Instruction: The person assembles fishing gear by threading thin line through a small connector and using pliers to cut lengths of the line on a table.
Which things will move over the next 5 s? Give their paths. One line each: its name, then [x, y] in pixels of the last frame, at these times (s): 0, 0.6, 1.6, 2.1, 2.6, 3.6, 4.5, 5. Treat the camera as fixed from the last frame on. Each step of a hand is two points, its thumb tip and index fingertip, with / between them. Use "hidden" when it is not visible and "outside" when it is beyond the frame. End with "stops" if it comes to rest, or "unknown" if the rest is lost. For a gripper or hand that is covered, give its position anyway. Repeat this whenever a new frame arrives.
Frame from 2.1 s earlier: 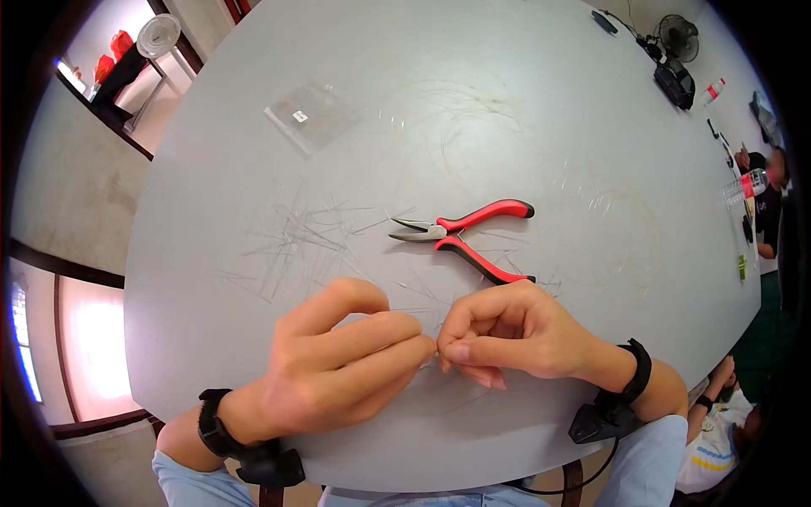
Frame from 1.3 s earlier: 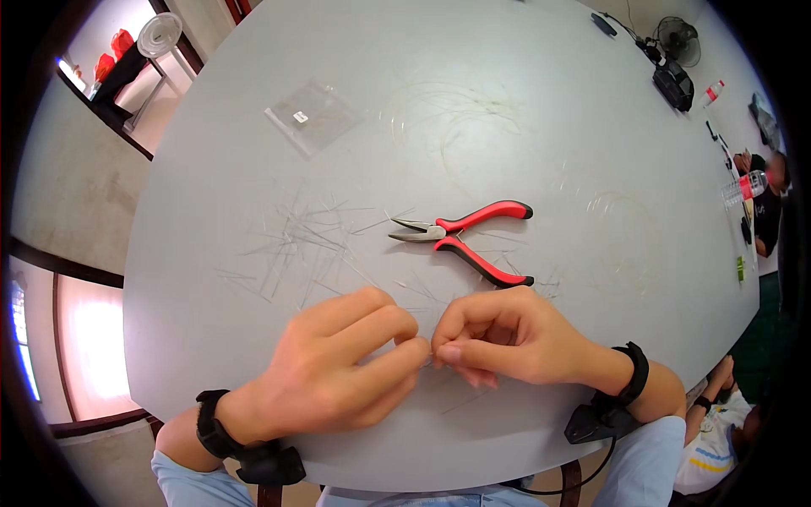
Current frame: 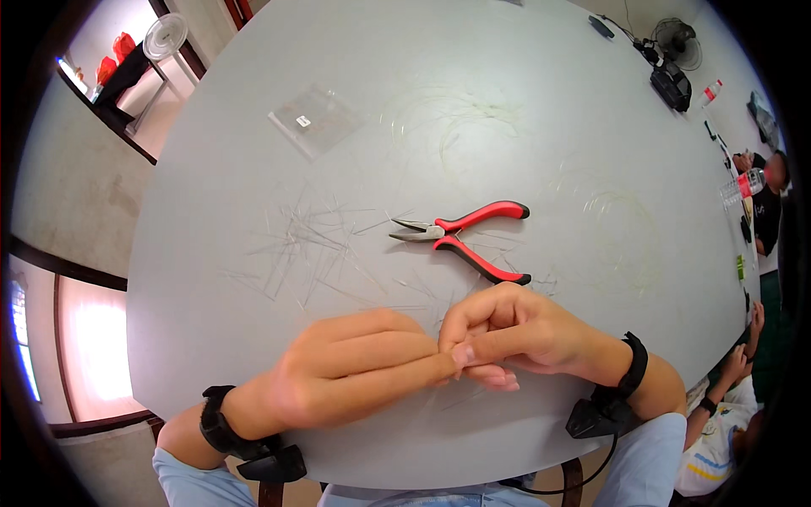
red and black pliers: [459, 234] [459, 234] [447, 215] [475, 208] [469, 238] [514, 147] [457, 214] [464, 210]
thin fishing line with connector: [450, 360] [443, 359] [381, 263] [375, 260] [383, 271] [391, 276] [418, 267] [430, 300]
left hand: [431, 374]/[451, 361] [421, 364]/[442, 360] [375, 268]/[379, 269] [373, 265]/[377, 270] [380, 274]/[387, 280] [382, 266]/[382, 282] [394, 251]/[392, 271] [426, 299]/[432, 315]
right hand: [458, 351]/[451, 370] [452, 354]/[438, 379] [467, 240]/[479, 233] [477, 233]/[509, 226] [465, 261]/[503, 255] [509, 165]/[518, 194] [464, 237]/[483, 232] [456, 292]/[448, 271]

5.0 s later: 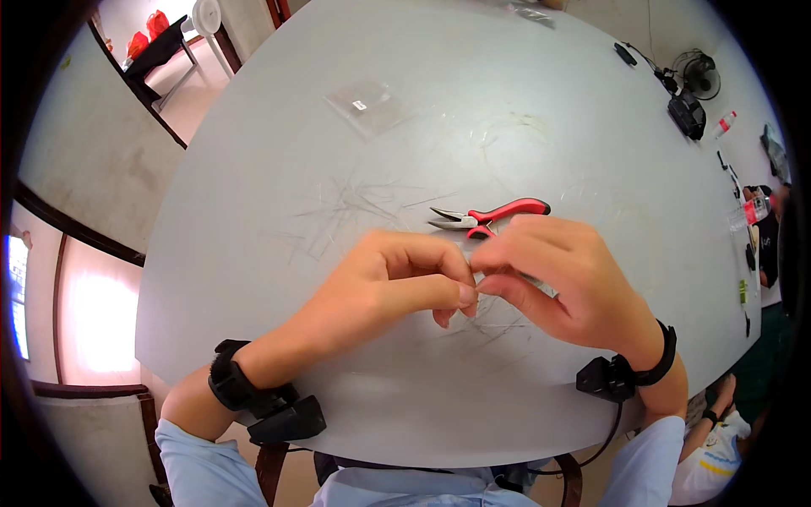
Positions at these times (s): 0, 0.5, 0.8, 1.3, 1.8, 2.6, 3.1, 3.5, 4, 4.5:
thin fishing line with connector: [476, 286] [484, 301] [488, 286] [527, 116] [536, 112] [557, 113] [557, 113] [557, 113] [557, 113] hidden
thin fishing line with connector: hidden hidden hidden hidden hidden hidden [590, 188] [594, 180] [586, 166] [585, 143]
left hand: [464, 291]/[467, 308] [468, 300]/[466, 314] [463, 294]/[452, 311] [376, 164]/[384, 193] [409, 166]/[421, 189] [441, 184]/[450, 208] [449, 194]/[457, 221] [458, 193]/[468, 220] [465, 189]/[471, 217] [529, 233]/[541, 261]
right hand: [490, 289]/[486, 268] [504, 299]/[504, 299] [519, 277]/[515, 281] [545, 123]/[541, 139] [551, 111]/[555, 119] [610, 205]/[614, 191] [597, 190]/[600, 191] [597, 180]/[598, 177] [589, 167]/[590, 168] [605, 134]/[585, 130]

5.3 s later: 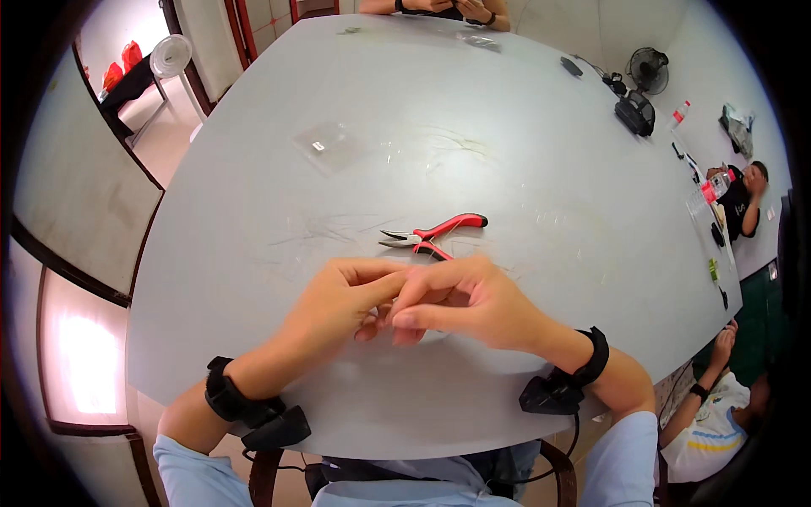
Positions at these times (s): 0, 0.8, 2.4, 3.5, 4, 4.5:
thin fishing line with connector: [393, 304] [433, 247] [409, 249] [417, 280] stops
left hand: [410, 271]/[419, 290] [408, 266]/[420, 273] [365, 238]/[377, 243] [399, 275]/[409, 278] stops
right hand: [407, 316]/[400, 319] [464, 221]/[449, 249] [447, 268]/[448, 269] [428, 310]/[422, 313] [429, 311]/[425, 318] [431, 316]/[427, 323]

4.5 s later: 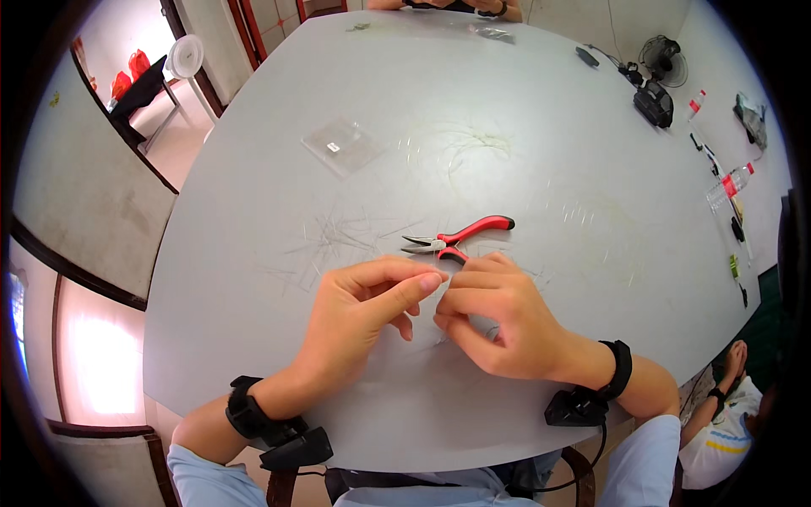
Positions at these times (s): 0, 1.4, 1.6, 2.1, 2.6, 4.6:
thin fishing line with connector: [445, 284] [467, 275] [477, 250] [499, 214] [491, 216] [455, 285]
left hand: [427, 277]/[437, 282] [439, 299]/[445, 302] [434, 283]/[440, 291] [425, 272]/[427, 280] [420, 276]/[420, 280] [408, 329]/[414, 321]
right hand: [460, 319]/[455, 326] [490, 239]/[478, 255] [552, 175]/[551, 228] [589, 129]/[606, 168] [576, 149]/[596, 176] [471, 283]/[465, 291]

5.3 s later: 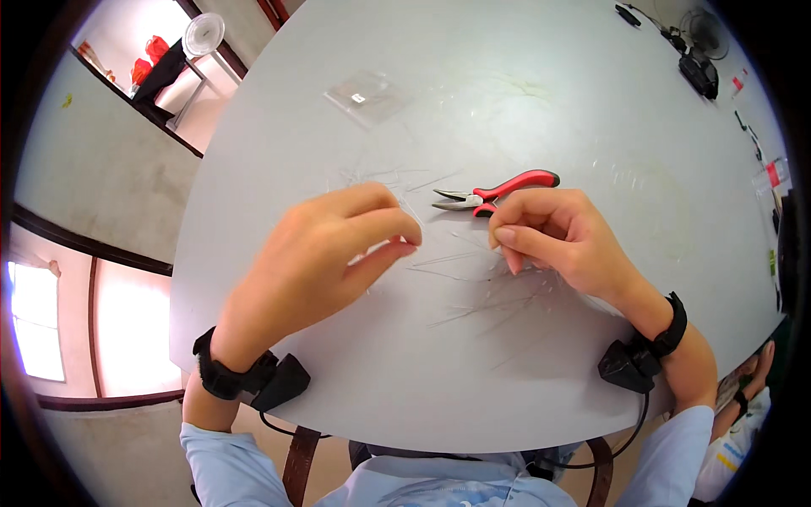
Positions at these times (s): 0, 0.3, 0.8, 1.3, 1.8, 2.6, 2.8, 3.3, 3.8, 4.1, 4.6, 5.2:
thin fishing line with connector: [493, 241] [489, 242] [488, 242] [481, 254] [483, 255] [481, 259] [481, 259] [485, 260] [480, 264] [481, 266] [481, 275] [477, 285]
thin metal needle: hidden [456, 273] [472, 233] [473, 249] [476, 252] [476, 260] [475, 259] [478, 257] [476, 263] [478, 268] [480, 277] [475, 289]
left hand: [391, 253]/[400, 245] [439, 280]/[450, 269] [462, 232]/[464, 229] [455, 243]/[466, 246] [458, 244]/[469, 250] [465, 258]/[466, 263] [458, 253]/[466, 263] [461, 248]/[465, 260] [459, 252]/[463, 262] [467, 263]/[465, 270] [467, 277]/[466, 279] [465, 285]/[463, 296]
right hand: [505, 235]/[500, 248] [504, 238]/[503, 251] [505, 240]/[498, 250] [502, 253]/[492, 262] [502, 252]/[498, 262] [500, 256]/[499, 266] [503, 256]/[502, 266] [504, 255]/[503, 268] [499, 261]/[497, 271] [497, 263]/[499, 273] [500, 269]/[501, 274] [493, 286]/[489, 292]

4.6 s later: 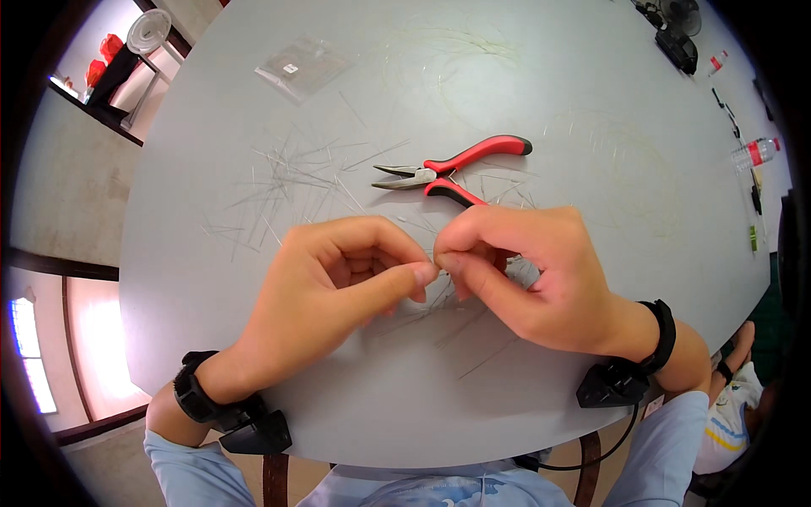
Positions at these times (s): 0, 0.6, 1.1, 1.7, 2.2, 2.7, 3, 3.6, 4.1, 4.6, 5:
thin fishing line with connector: [438, 266] [434, 279] [433, 275] [426, 278] [443, 271] [448, 287] [448, 296] [447, 312] [440, 301] [449, 284] [443, 293]
thin metal needle: [437, 269] [432, 284] [429, 288] [428, 291] [451, 295] [467, 336] [460, 322] [454, 335] [457, 347] [475, 351] [446, 321]
left hand: [421, 270]/[421, 271] [419, 281]/[418, 292] [407, 279]/[404, 279] [407, 266]/[411, 287] [423, 313]/[466, 286] [426, 311]/[455, 304] [436, 318]/[461, 270] [403, 322]/[433, 299] [394, 295]/[415, 288] [397, 295]/[438, 264] [405, 303]/[434, 282]
right hand: [462, 257]/[463, 263] [454, 280]/[449, 287] [456, 276]/[454, 292] [447, 278]/[450, 286] [464, 271]/[458, 293] [460, 282]/[446, 304] [460, 282]/[454, 303] [457, 313]/[453, 341] [452, 304]/[443, 338] [463, 274]/[445, 312] [455, 291]/[446, 322]

